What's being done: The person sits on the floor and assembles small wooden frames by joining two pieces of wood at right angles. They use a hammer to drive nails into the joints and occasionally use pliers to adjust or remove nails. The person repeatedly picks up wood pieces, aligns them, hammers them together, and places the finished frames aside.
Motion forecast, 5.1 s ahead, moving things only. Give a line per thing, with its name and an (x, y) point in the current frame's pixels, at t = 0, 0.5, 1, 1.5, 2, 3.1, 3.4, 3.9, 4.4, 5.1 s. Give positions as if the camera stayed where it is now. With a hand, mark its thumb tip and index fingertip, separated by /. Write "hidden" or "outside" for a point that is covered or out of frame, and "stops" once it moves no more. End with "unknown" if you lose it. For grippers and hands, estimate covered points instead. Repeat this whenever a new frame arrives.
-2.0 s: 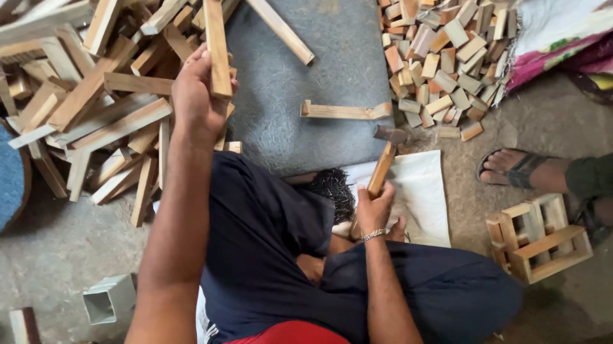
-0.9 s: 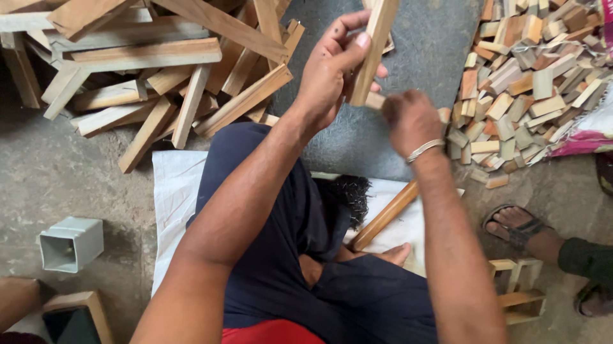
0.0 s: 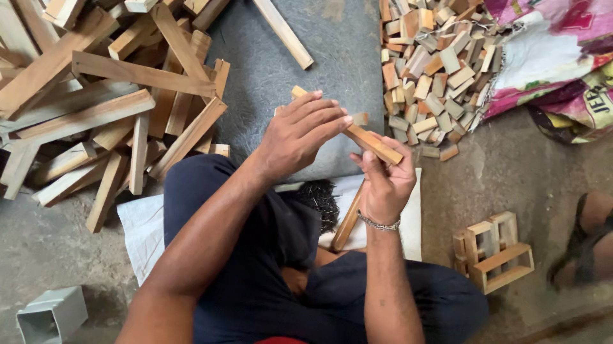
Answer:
long wooden slat: (348, 126) (353, 137) (317, 130) (330, 113) (326, 120) (327, 123) (324, 123) (325, 121) (322, 112) (314, 112)
U-shaped wooden frame piece: (326, 117) (326, 117) (326, 117) (326, 117) (317, 125) (304, 132) (300, 132) (300, 129) (314, 119) (314, 120)
hammer with wooden handle: (352, 212) (352, 212) (352, 212) (352, 212) (352, 212) (352, 212) (352, 212) (352, 212) (381, 198) (398, 180)
left hand: (330, 128)/(348, 116) (342, 143)/(356, 125) (334, 132)/(323, 128) (348, 135)/(357, 110) (343, 130)/(349, 116) (362, 137)/(366, 117) (362, 137)/(364, 118) (360, 136)/(363, 117) (362, 130)/(352, 118) (349, 129)/(351, 84)
right hand: (371, 154)/(384, 139) (381, 157)/(394, 142) (347, 168)/(368, 144) (373, 124)/(373, 106) (361, 133)/(368, 110) (356, 138)/(363, 115) (352, 139)/(360, 115) (358, 143)/(371, 121) (381, 202)/(379, 190) (368, 199)/(382, 190)

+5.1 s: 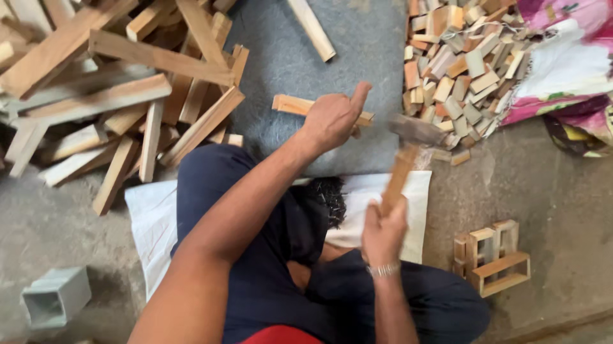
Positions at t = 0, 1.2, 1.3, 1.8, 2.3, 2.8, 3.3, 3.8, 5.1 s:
long wooden slat: (323, 111) (328, 113) (329, 115) (330, 114) (349, 112) (346, 172) (337, 170) (307, 141) (308, 136)
U-shaped wooden frame piece: (321, 117) (321, 123) (321, 125) (316, 119) (336, 118) (314, 113) stops
hammer with wooden handle: (397, 182) (379, 201) (378, 204) (367, 199) (363, 200) (363, 207) (363, 201) (349, 193) (353, 171)
left hand: (355, 130)/(362, 86) (355, 137)/(358, 112) (346, 137)/(349, 110) (310, 123)/(308, 112) (335, 138)/(327, 119) (326, 183)/(337, 160) (331, 174)/(326, 166) (320, 144)/(315, 134) (317, 138)/(320, 125)
right hand: (369, 200)/(383, 192) (361, 211)/(364, 205) (362, 212)/(366, 205) (359, 209)/(362, 206) (362, 207)/(364, 207) (373, 208)/(372, 210) (381, 202)/(373, 194) (348, 209)/(365, 194) (343, 187)/(356, 173)

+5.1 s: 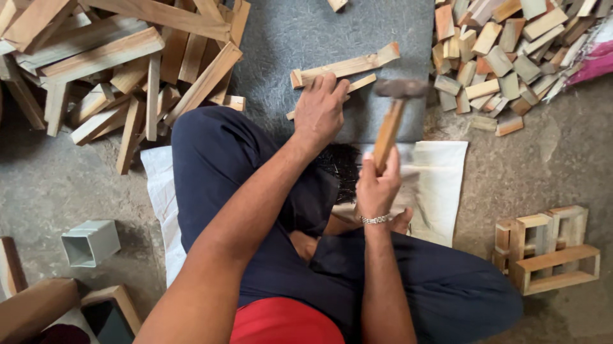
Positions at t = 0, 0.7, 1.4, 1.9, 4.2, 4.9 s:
long wooden slat: (332, 97) (358, 112) (368, 112) (368, 112) hidden (315, 177)
hammer with wooden handle: (386, 141) (424, 206) (410, 203) (399, 209) hidden (330, 142)
green-handled pliers: hidden hidden hidden hidden outside (505, 193)
left hand: (342, 99)/(346, 84) (366, 116)/(362, 101) (365, 120)/(364, 111) (365, 120)/(364, 109) (334, 190)/(336, 186) (336, 173)/(348, 157)
right hand: (369, 155)/(386, 139) (396, 221)/(418, 199) (389, 220)/(426, 204) (377, 223)/(411, 205) outside (471, 210)/(472, 197)

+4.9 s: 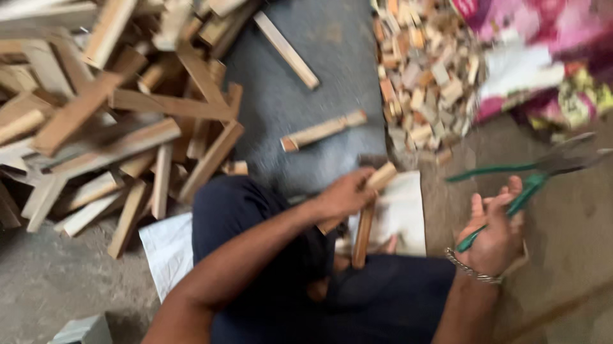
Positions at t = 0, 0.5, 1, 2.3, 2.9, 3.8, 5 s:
long wooden slat: (358, 198) (384, 216) (390, 215) (415, 249) (408, 226) (291, 127) (305, 86)
U-shaped wooden frame piece: (324, 131) (324, 131) (324, 131) (324, 131) (324, 131) (324, 131) (300, 78)
green-handled pliers: (530, 180) (529, 239) (425, 248) (404, 272) (407, 256) (397, 166) (400, 171)
left hand: (378, 191)/(382, 177) (402, 212)/(408, 183) (403, 215)/(411, 187) (430, 261)/(436, 230) (414, 232)/(425, 204) (316, 105)/(296, 96) (340, 94)/(343, 66)
right hand: (510, 196)/(503, 188) (518, 269)/(505, 267) (399, 281)/(407, 269) (377, 279)/(383, 266) (375, 281)/(387, 258) (382, 176)/(394, 173) (336, 95)/(340, 69)

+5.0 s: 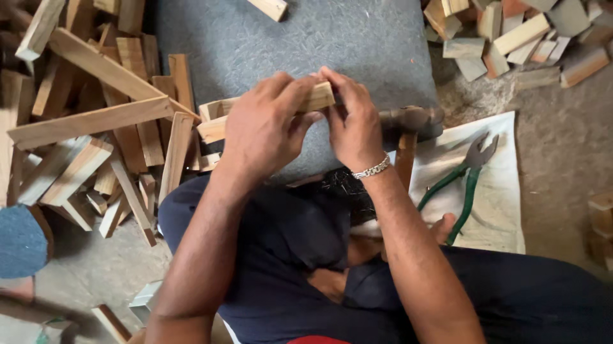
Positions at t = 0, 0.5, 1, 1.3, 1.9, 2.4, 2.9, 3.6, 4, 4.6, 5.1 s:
long wooden slat: (267, 113) (270, 112) (267, 117) (271, 118) (263, 111) (269, 110) (271, 112) (273, 112) (272, 112) (271, 112) (280, 133)
U-shaped wooden frame piece: (263, 100) (285, 113) (281, 117) (283, 120) (228, 138) (218, 140) (219, 142) (219, 142) (217, 141) (216, 140) (227, 109)
hammer with wooden handle: (404, 167) (404, 167) (404, 167) (404, 167) (402, 198) (394, 185) (426, 182) (437, 177) (420, 174) (410, 189) (419, 202)
left hand: (316, 116)/(311, 77) (317, 116)/(311, 78) (319, 114)/(312, 90) (324, 116)/(318, 90) (319, 121)/(310, 103) (316, 121)/(307, 108) (318, 123)/(311, 110) (321, 120)/(310, 108) (321, 122)/(310, 107) (321, 122)/(311, 107) (311, 129)/(317, 102)
right hand: (330, 104)/(325, 68) (327, 111)/(324, 80) (325, 113)/(320, 85) (331, 125)/(336, 89) (375, 224)/(381, 214) (349, 220)/(365, 203) (363, 233)/(380, 221) (360, 229)/(380, 214) (360, 214)/(373, 196) (360, 222)/(375, 197) (378, 229)/(389, 211)

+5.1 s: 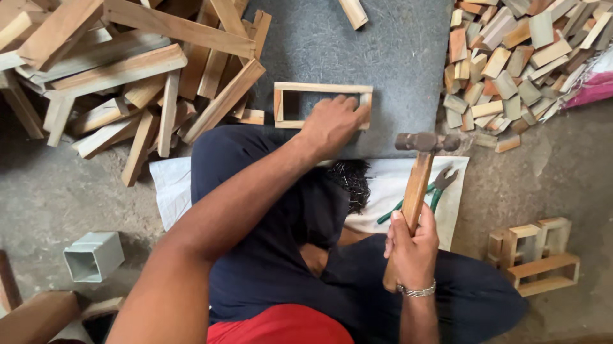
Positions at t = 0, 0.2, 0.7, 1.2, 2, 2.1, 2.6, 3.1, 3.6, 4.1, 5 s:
long wooden slat: (321, 124) (322, 112) (315, 108) (314, 108) (313, 108) (313, 107) (319, 114) (317, 92) stops
U-shaped wooden frame piece: (323, 89) (317, 75) (310, 70) (310, 69) (307, 70) (308, 69) (309, 81) (317, 97) stops
hammer with wooden handle: (412, 203) (398, 193) (379, 168) (370, 163) (373, 167) (367, 163) (383, 172) (383, 178) (385, 138) (399, 138) (408, 164)
left hand: (348, 128)/(363, 109) (340, 111)/(360, 71) (332, 104)/(350, 63) (334, 104)/(351, 61) (332, 103)/(348, 60) (331, 104)/(348, 61) (339, 114)/(345, 70) (347, 85)/(340, 85) (345, 86)/(340, 87) (349, 87)/(341, 88) (346, 79)/(340, 80)
right hand: (394, 213)/(401, 202) (383, 205)/(392, 192) (359, 183)/(382, 169) (358, 182)/(380, 168) (355, 180)/(378, 167) (354, 180)/(375, 167) (362, 187)/(373, 176) (364, 192)/(376, 178) (369, 156)/(391, 131) (376, 156)/(404, 136) (385, 172)/(401, 161)

